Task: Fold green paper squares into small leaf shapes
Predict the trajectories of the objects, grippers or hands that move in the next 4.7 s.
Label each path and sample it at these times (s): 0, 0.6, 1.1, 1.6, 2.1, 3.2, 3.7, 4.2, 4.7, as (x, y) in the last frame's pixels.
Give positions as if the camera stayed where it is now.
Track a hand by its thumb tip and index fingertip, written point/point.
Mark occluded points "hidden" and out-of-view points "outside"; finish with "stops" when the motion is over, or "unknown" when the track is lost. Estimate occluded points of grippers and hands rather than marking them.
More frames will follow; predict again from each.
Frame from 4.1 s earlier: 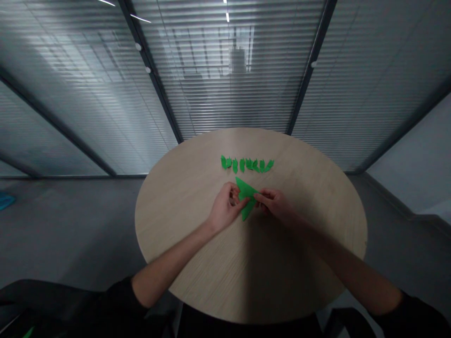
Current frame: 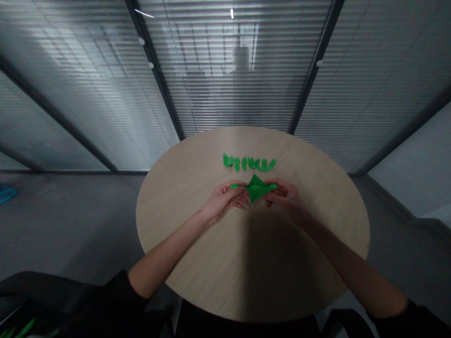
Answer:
green paper sheet: (255, 189) (252, 189) (251, 196) (251, 198) (251, 199) (249, 204) (246, 199) (245, 196) (243, 193)
left hand: (247, 189)/(247, 187) (252, 197)/(250, 190) (253, 196)/(245, 201) (252, 194)/(246, 200) (253, 193)/(244, 202) (254, 195)/(249, 201) (249, 190)/(245, 196) (246, 187)/(240, 193) (242, 184)/(236, 190)
right hand: (261, 196)/(262, 186) (258, 195)/(264, 202) (254, 197)/(258, 203) (253, 198)/(257, 203) (254, 198)/(255, 203) (253, 198)/(254, 204) (251, 205)/(255, 207) (252, 199)/(259, 210) (257, 194)/(258, 201)

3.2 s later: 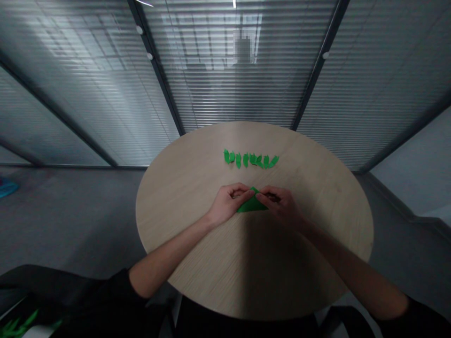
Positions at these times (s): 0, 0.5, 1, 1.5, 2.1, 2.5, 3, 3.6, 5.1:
green paper sheet: (252, 202) (249, 196) (248, 193) (246, 190) (248, 195) (248, 194) (246, 191) (253, 205) (253, 197)
left hand: (257, 193)/(252, 198) (252, 187)/(248, 193) (249, 184)/(242, 190) (244, 181)/(239, 187) (251, 186)/(244, 192) (248, 184)/(242, 191) (245, 182)/(239, 188) (259, 194)/(251, 201) (259, 207)/(254, 211)
right hand: (256, 196)/(257, 202) (254, 202)/(258, 205) (255, 197)/(261, 207) (260, 191)/(261, 198) (256, 196)/(257, 201) (256, 198)/(264, 202) (261, 194)/(267, 201) (253, 200)/(258, 207) (258, 194)/(262, 202)

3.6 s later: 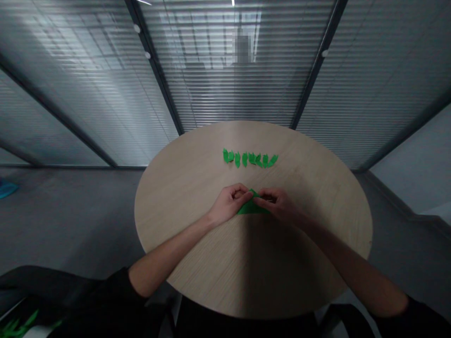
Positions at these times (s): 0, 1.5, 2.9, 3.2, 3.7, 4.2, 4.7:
left hand: (257, 193)/(249, 200) (257, 206)/(252, 210) (256, 193)/(249, 204) (257, 193)/(250, 204) (257, 193)/(249, 204) (256, 192)/(250, 203) (254, 192)/(246, 204)

